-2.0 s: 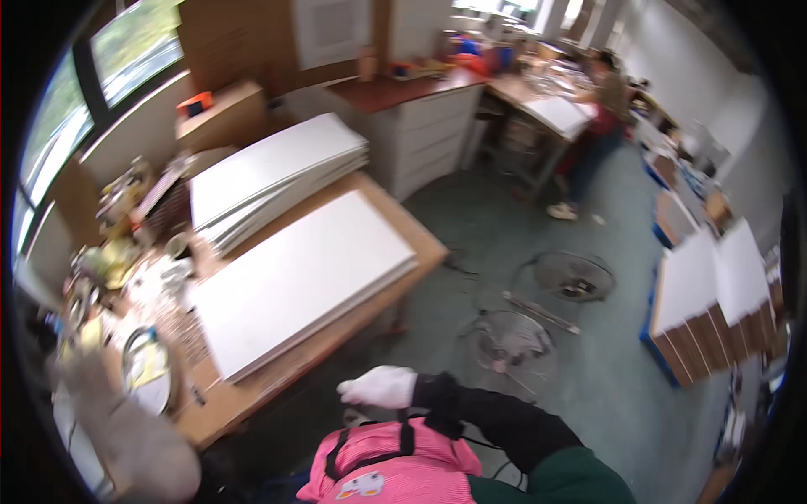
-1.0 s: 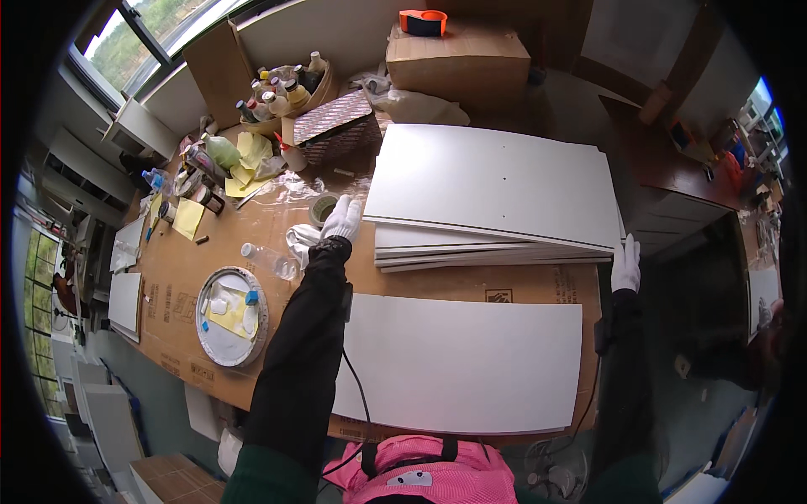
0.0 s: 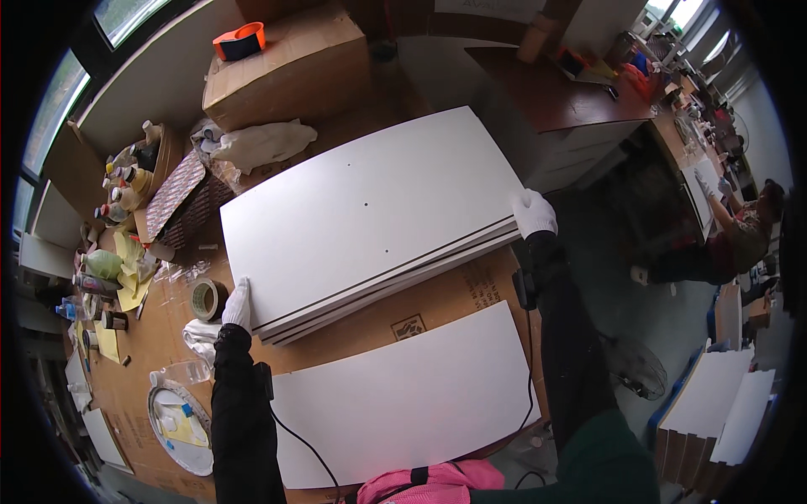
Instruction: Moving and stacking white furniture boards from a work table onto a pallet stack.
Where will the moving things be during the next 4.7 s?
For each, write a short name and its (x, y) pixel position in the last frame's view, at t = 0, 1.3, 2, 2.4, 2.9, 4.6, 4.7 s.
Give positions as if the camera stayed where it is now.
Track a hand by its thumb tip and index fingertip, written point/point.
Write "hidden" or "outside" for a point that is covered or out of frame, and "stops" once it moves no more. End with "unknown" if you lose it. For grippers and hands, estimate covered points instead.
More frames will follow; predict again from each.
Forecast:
bunch of white furniture boards: (372, 212) (367, 254) (370, 256) (425, 369) outside outside outside
left hand: (241, 277)/(252, 282) (224, 280)/(238, 280) (213, 272)/(231, 274) (212, 345)/(230, 334) (366, 446)/(375, 431) outside outside
right hand: (516, 197)/(528, 192) (519, 241)/(507, 246) (517, 242)/(513, 236) (596, 347)/(577, 340) outside outside outside

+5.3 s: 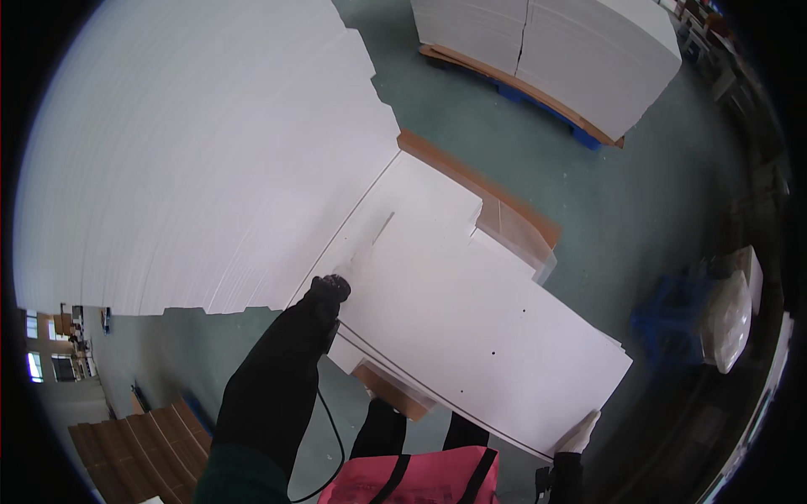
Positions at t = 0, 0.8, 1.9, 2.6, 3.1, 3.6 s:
bunch of white furniture boards: (473, 338) (490, 289) (427, 295) (375, 284) (388, 275) (393, 254)
left hand: (375, 258)/(370, 242) (452, 188)/(434, 199) (346, 386)/(371, 390) (291, 329)/(320, 333) (320, 335)/(343, 331) (320, 329)/(338, 324)
right hand: (597, 414)/(586, 403) (562, 403)/(554, 399) (409, 401)/(394, 380) (314, 346)/(288, 350) (481, 265)/(469, 267) (474, 247)/(466, 252)

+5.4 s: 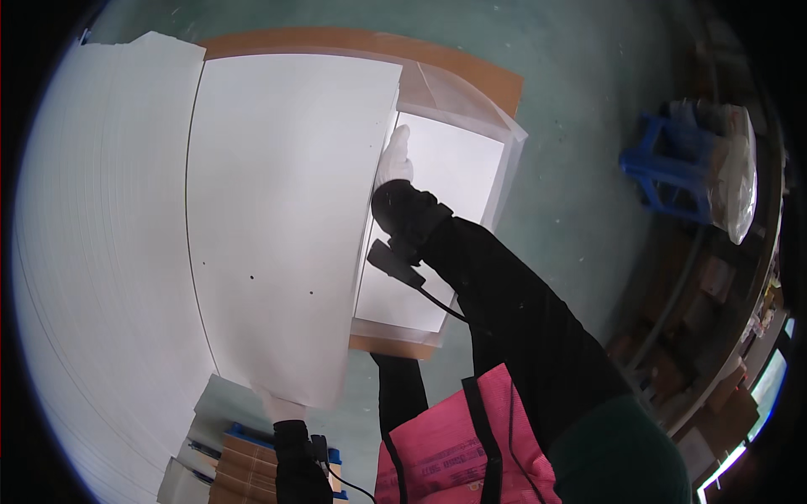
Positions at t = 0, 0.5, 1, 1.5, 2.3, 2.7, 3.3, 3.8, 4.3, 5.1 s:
bunch of white furniture boards: (280, 233) (270, 243) (267, 252) (272, 242) (266, 234) (268, 221) (267, 231) (269, 238) (249, 261) (266, 228)
left hand: (254, 381)/(270, 359) (256, 381)/(262, 363) (252, 376)/(273, 356) (257, 376)/(275, 355) (260, 378)/(273, 358) (258, 380)/(272, 358) (254, 388)/(269, 374) (261, 389)/(276, 399) (302, 381)/(315, 376) (267, 397)/(279, 380)
right hand: (406, 126)/(379, 141) (383, 232)/(365, 242) (369, 315)/(354, 314) (378, 328)/(366, 330) (343, 50)/(377, 52) (342, 52)/(376, 62) (323, 82)/(359, 79) (323, 87)/(356, 86) (343, 92)/(367, 86) (303, 87)/(332, 78)

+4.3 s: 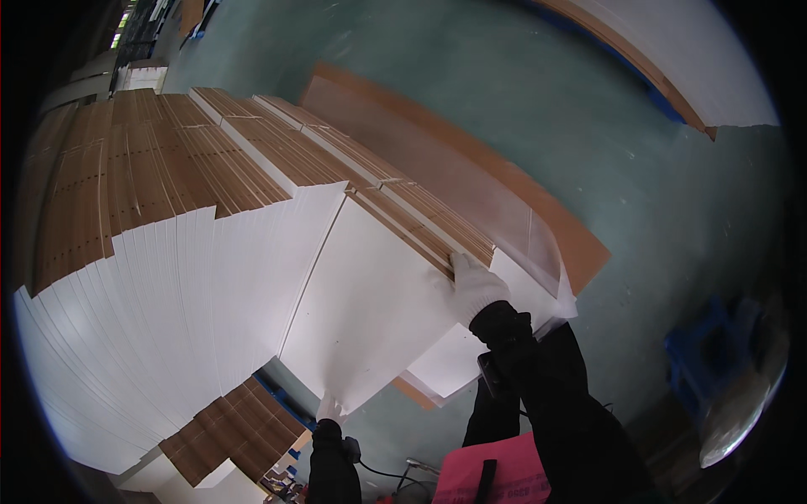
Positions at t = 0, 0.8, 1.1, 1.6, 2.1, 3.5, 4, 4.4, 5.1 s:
bunch of white furniture boards: (359, 315) (385, 300) (383, 302) (387, 300) (387, 302) (397, 296) (366, 298) stops
left hand: (349, 379)/(359, 378) (318, 375)/(333, 367) (314, 371)/(331, 363) (310, 367)/(323, 362) (310, 368)/(323, 364) (354, 387)/(369, 373) (344, 380)/(355, 376) (362, 367)/(365, 360) (354, 366)/(364, 363)
right hand: (465, 271)/(487, 260) (440, 255)/(466, 240) (434, 258)/(464, 249) (437, 256)/(458, 249) (437, 256)/(459, 254) (493, 307)/(486, 302) (503, 306)/(480, 304) (493, 288)/(474, 291) (477, 322)/(483, 300)

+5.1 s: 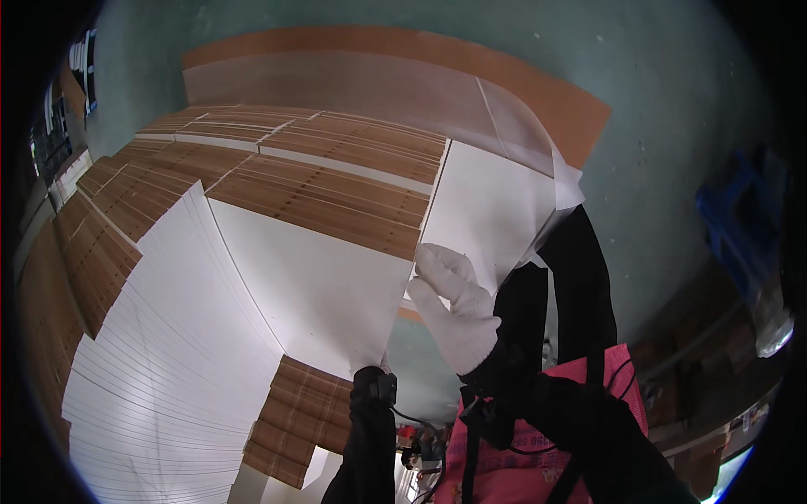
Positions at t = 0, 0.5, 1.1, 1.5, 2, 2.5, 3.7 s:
bunch of white furniture boards: (318, 283) (319, 284) (322, 280) (356, 258) (332, 283) (336, 296) (327, 335)
left hand: (351, 341)/(361, 331) (351, 342)/(360, 333) (352, 344)/(363, 336) (363, 337)/(368, 330) (360, 364)/(372, 349) (363, 368)/(374, 352) (386, 344)/(389, 334)
right hand: (419, 288)/(418, 253) (430, 276)/(420, 248) (447, 267)/(429, 265) (439, 279)/(427, 261) (409, 241)/(426, 242) (388, 265)/(408, 258) (324, 341)/(296, 337)

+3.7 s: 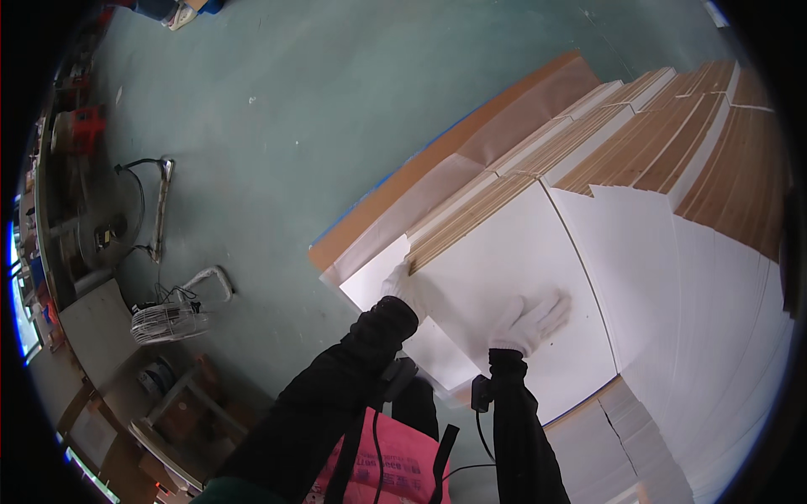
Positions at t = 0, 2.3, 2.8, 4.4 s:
left hand: (408, 261)/(416, 266) (283, 483)/(287, 476) (238, 503)/(240, 496) (207, 488)/(217, 487)
right hand: (520, 299)/(556, 289) (228, 447)/(230, 435) (156, 420)/(157, 413) (131, 423)/(131, 414)

